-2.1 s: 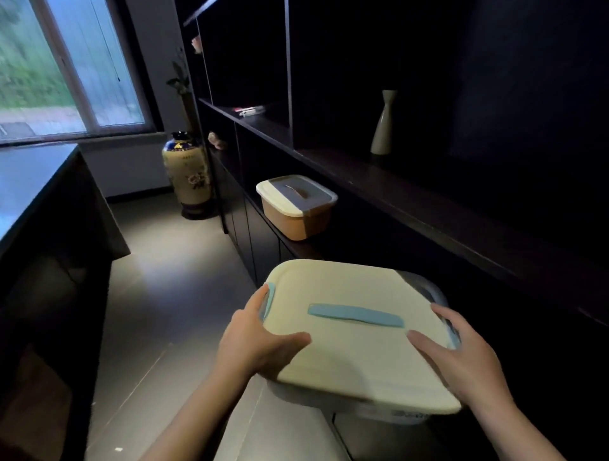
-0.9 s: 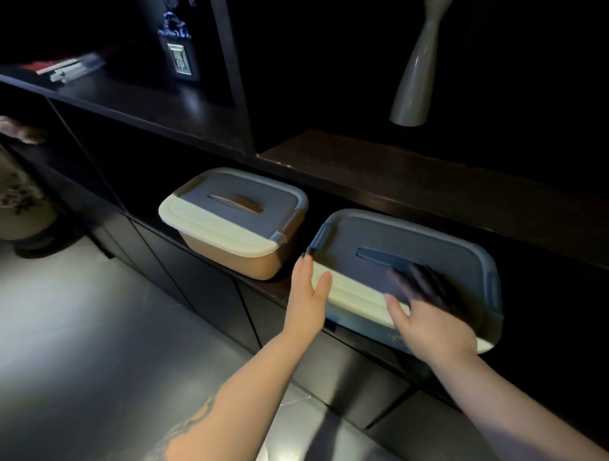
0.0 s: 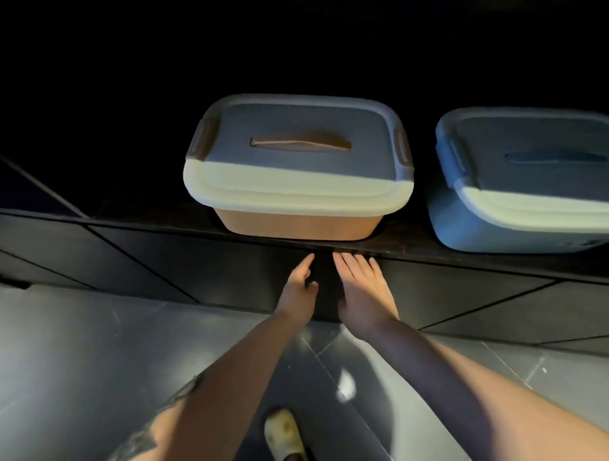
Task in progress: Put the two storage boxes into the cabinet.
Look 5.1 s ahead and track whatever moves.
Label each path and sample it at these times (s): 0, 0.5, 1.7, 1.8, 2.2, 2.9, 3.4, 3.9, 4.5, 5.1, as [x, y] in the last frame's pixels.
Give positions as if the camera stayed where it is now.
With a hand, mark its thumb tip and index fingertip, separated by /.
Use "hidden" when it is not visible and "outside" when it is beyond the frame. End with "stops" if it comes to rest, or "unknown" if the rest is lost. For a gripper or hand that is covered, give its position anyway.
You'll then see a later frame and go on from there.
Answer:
black cabinet door: [423, 290] [413, 320] [479, 368] [482, 361] stops
black cabinet door: [224, 271] [224, 271] [224, 271] [224, 271] [224, 271] [229, 276] [196, 306] [139, 327] [81, 350] [81, 350]
left hand: [312, 286]/[311, 255] [322, 354]/[330, 344] outside outside [320, 326]/[321, 290] [304, 297]/[285, 271] [229, 393]/[206, 363] outside outside [236, 150]/[237, 153]
right hand: [342, 298]/[337, 249] [348, 371]/[347, 339] outside outside [367, 347]/[356, 314] [316, 262]/[317, 270] [249, 397]/[245, 394] outside [39, 399]/[69, 352] [350, 170]/[356, 150]

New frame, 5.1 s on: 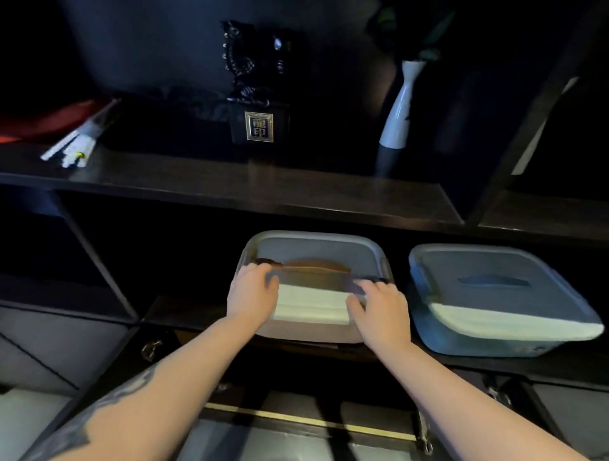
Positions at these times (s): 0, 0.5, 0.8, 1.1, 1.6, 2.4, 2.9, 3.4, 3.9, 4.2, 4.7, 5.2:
blue storage box with white lid: [497, 298] [497, 298] [497, 298] [497, 298] [497, 298] [497, 298] [497, 298] [497, 298] [497, 298] [497, 298] [476, 308] [470, 332]
orange storage box with white lid: [314, 285] [315, 288] [306, 346] [263, 434] [268, 444] [272, 392] [272, 377] stops
left hand: [273, 275]/[272, 276] [259, 279]/[250, 281] [235, 339]/[224, 309] [187, 448]/[176, 402] [228, 457]/[216, 422] [258, 402]/[254, 385] [254, 393]/[252, 379] [243, 413]/[249, 403] [335, 367]/[345, 352] [434, 320]/[433, 300] [448, 281]/[439, 260] [404, 305]/[400, 296]
right hand: [352, 292]/[355, 277] [364, 280]/[372, 271] [358, 353]/[378, 327] [321, 435]/[342, 400] outside/[313, 424] [291, 401]/[304, 387] [272, 406]/[280, 384] [276, 421]/[282, 405] [367, 402]/[376, 380] [489, 346]/[488, 330] [537, 295]/[538, 278] [541, 339]/[551, 321]

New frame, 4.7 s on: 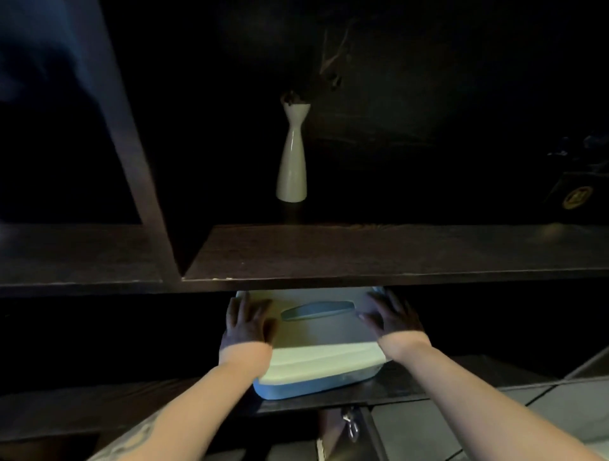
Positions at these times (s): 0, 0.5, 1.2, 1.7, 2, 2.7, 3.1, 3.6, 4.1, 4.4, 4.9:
blue storage box with white lid: [319, 335] [294, 367] outside outside outside [254, 439] [247, 432] stops
left hand: [269, 317]/[265, 293] [204, 360]/[209, 347] outside outside outside/[213, 456] outside/[238, 447] outside outside unknown
right hand: [361, 314]/[367, 294] [339, 373]/[360, 346] outside outside outside/[291, 446] outside/[251, 447] outside outside outside outside outside

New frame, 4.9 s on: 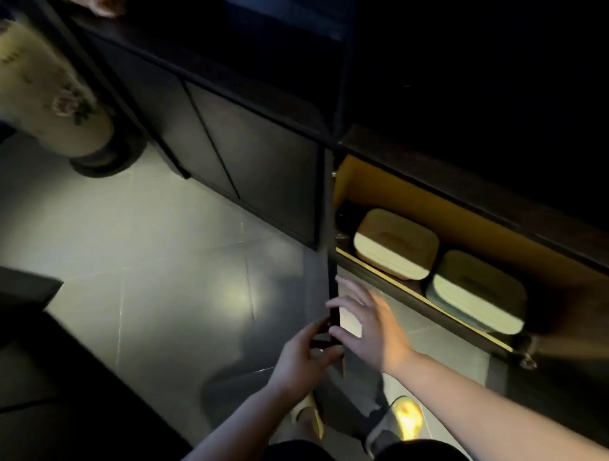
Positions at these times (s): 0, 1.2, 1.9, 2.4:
black cabinet door: [557, 404] [557, 404] outside outside
black cabinet door: [328, 261] [361, 244] stops
left hand: [342, 352]/[336, 318] outside outside [519, 348]/[528, 342]
right hand: [328, 328]/[326, 306] outside outside [519, 357]/[565, 347]

